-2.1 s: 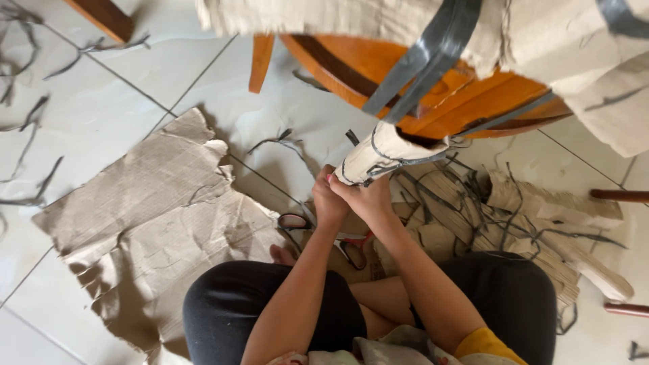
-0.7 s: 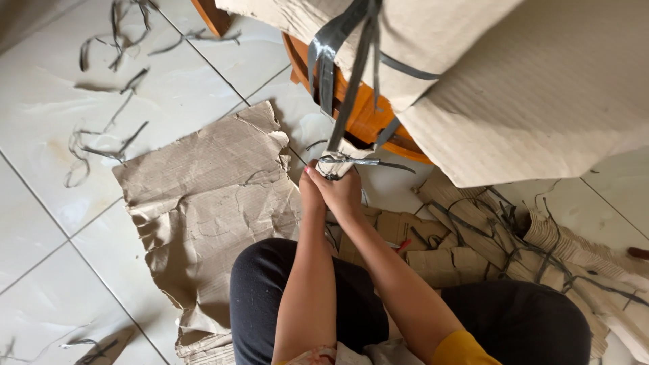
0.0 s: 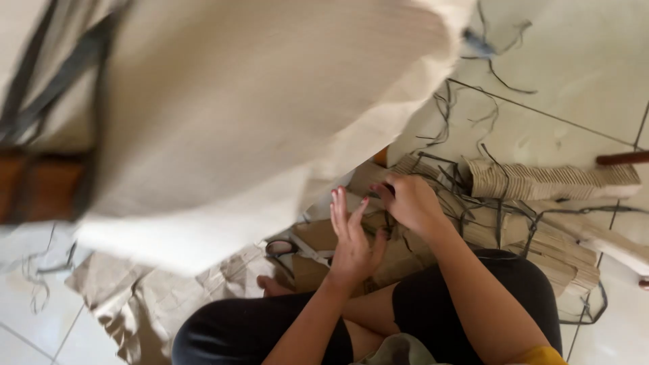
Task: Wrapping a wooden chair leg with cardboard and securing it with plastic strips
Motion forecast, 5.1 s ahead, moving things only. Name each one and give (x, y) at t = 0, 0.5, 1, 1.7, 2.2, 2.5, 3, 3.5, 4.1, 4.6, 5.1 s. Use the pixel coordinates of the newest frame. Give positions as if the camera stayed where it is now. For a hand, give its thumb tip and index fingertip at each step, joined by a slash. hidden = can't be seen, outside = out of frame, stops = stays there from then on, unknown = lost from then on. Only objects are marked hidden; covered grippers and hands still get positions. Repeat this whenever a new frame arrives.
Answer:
wooden chair with cardboard-covered seat: (253, 112) (250, 120) (240, 140) (269, 126) (247, 124) (234, 123) (168, 153) (171, 144) (203, 175) stops
small corrugated cardboard piece: hidden hidden hidden hidden hidden hidden hidden (432, 248) (432, 248) (432, 248) (423, 235)
left hand: (380, 228)/(366, 199) (377, 219)/(396, 209) (365, 229)/(390, 228) (229, 220)/(187, 209) (214, 196)/(186, 185) (211, 242)/(134, 253) (255, 240)/(202, 231) (223, 223)/(166, 214) (288, 237)/(254, 201) (319, 255)/(305, 249) (356, 244)/(347, 212)
right hand: (375, 187)/(384, 182) (374, 163)/(381, 148) (378, 167)/(387, 178) (383, 220)/(404, 211) (348, 230)/(372, 224) (344, 232)/(372, 225) (325, 230)/(351, 223) (292, 228)/(323, 221) (358, 223)/(363, 216) (346, 241)/(344, 216) (358, 212)/(360, 210)

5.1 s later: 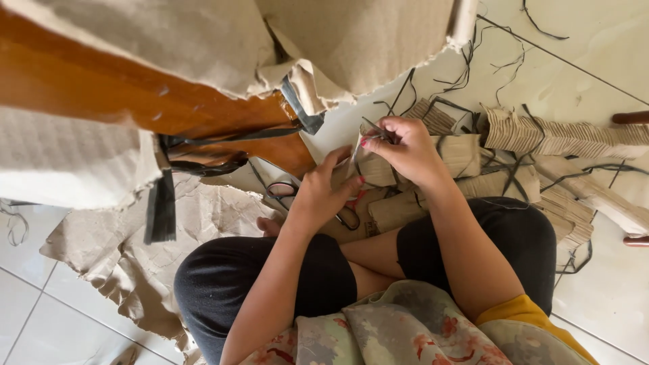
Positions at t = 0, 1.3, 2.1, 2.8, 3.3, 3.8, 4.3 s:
small corrugated cardboard piece: (436, 160) (320, 189) (317, 175) (295, 177) (289, 178) (286, 178) (288, 188)
grey plastic strip: (390, 152) (301, 194) (294, 177) (305, 160) (301, 155) (299, 153) (299, 176)
left hand: (362, 178)/(349, 146) (337, 223)/(336, 200) (329, 216)/(302, 215) (292, 163)/(243, 156) (281, 162)/(257, 156) (268, 157)/(255, 154) (258, 181)/(259, 178)
right hand: (361, 144)/(364, 141) (342, 161)/(380, 155) (330, 157)/(356, 155) (313, 149)/(344, 120) (326, 139)/(345, 121) (326, 132)/(344, 106) (334, 148)/(341, 143)

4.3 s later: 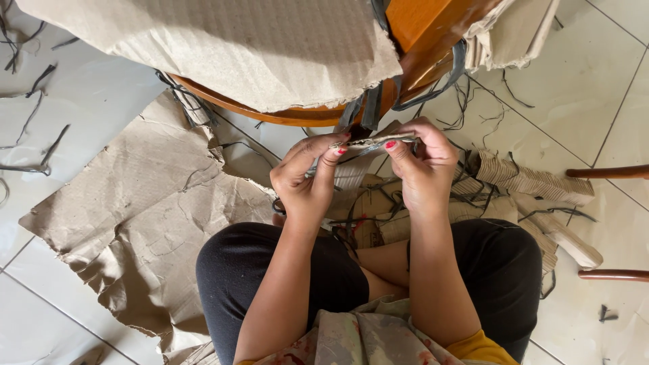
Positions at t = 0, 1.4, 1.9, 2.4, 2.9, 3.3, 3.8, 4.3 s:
small corrugated cardboard piece: (360, 157) (358, 155) (354, 156) (354, 156) (349, 151) (348, 154) (335, 161) (338, 165)
grey plastic strip: (365, 151) (365, 127) (382, 128) (375, 134) (351, 133) (338, 128) (320, 128) (313, 135)
left hand: (344, 143)/(344, 141) (350, 136)/(340, 133) (348, 135)/(339, 132) (349, 136)/(340, 132) (341, 133)/(325, 125) (331, 125)/(328, 114) (313, 105)/(311, 105) (334, 139)/(333, 136)
right hand: (389, 138)/(395, 134) (417, 160)/(403, 143) (379, 157)/(373, 136) (369, 152)/(409, 117) (354, 142)/(371, 109) (334, 127)/(350, 111) (333, 121)/(342, 130) (338, 125)/(345, 131)

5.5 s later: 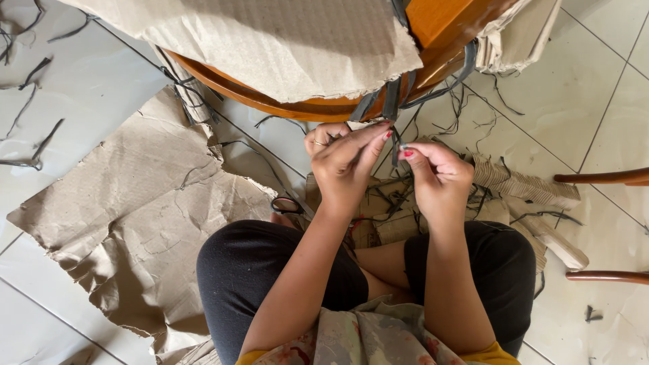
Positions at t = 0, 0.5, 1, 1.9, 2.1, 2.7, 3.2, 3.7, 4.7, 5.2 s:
small corrugated cardboard piece: (365, 142) (364, 139) (374, 141) (371, 136) (375, 133) (364, 138) (333, 147) stops
grey plastic strip: (396, 140) (400, 128) (406, 137) (399, 149) (388, 145) (385, 139) (367, 136) (368, 137) (347, 135) (363, 128)
left hand: (386, 134)/(386, 124) (388, 138)/(386, 127) (390, 139)/(402, 135) (387, 142)/(387, 147) (384, 146)/(391, 152) (375, 149)/(380, 153) (342, 135)/(344, 136) (346, 136)/(346, 136) (334, 126)/(334, 127) (328, 119)/(332, 120)
right hand: (410, 146)/(401, 148) (414, 143)/(403, 144) (406, 154)/(392, 157) (417, 149)/(409, 146) (398, 135)/(389, 135) (398, 135)/(389, 142) (421, 152)/(395, 138) (405, 148)/(391, 155) (320, 173)/(306, 190) (387, 129)/(374, 136)

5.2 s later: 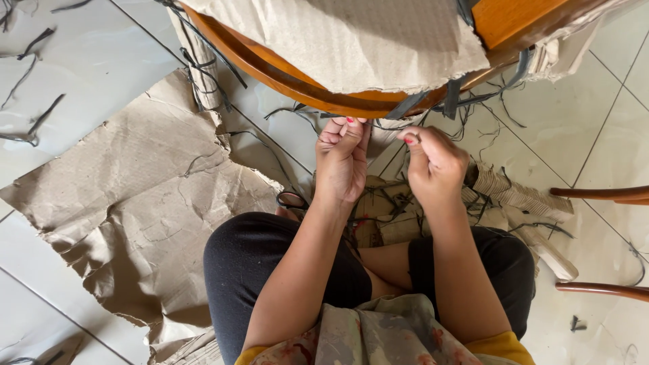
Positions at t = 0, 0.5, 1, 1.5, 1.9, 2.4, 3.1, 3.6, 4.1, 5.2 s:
grey plastic strip: (387, 128) (388, 130) (400, 141) (389, 131) (380, 125) (381, 128) (383, 132) (381, 135) (382, 136) (397, 130)
left hand: (351, 115)/(354, 117) (379, 135)/(370, 126) (387, 134)/(380, 133) (386, 143)/(381, 144) (384, 137)/(383, 136) (377, 148)/(361, 119) (381, 143)/(354, 117) (378, 152)/(351, 129) (360, 140)/(336, 152) unknown
right hand: (414, 131)/(401, 136) (410, 129)/(401, 137) (430, 150)/(413, 154) (391, 150)/(378, 146) (400, 138)/(387, 138) (399, 137)/(388, 135) (395, 139)/(388, 143) (388, 144)/(387, 139) (393, 148)/(388, 150) (414, 225)/(418, 226)

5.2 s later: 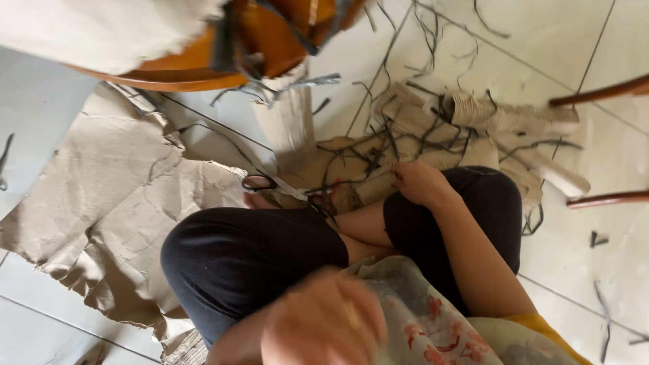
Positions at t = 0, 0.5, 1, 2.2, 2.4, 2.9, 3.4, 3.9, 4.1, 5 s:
thin dark plastic strip: hidden hidden hidden (331, 149) (332, 150) (337, 128) (314, 104) (261, 101) (264, 111) (256, 130)
right hand: (389, 178)/(393, 178) (338, 171)/(332, 159) (338, 166)/(339, 165) (361, 106)/(369, 97) (339, 159)/(343, 143) (360, 128)/(355, 121) (340, 100)/(333, 95) (326, 104)/(320, 106) (327, 126)/(326, 114) (278, 116)/(308, 120)

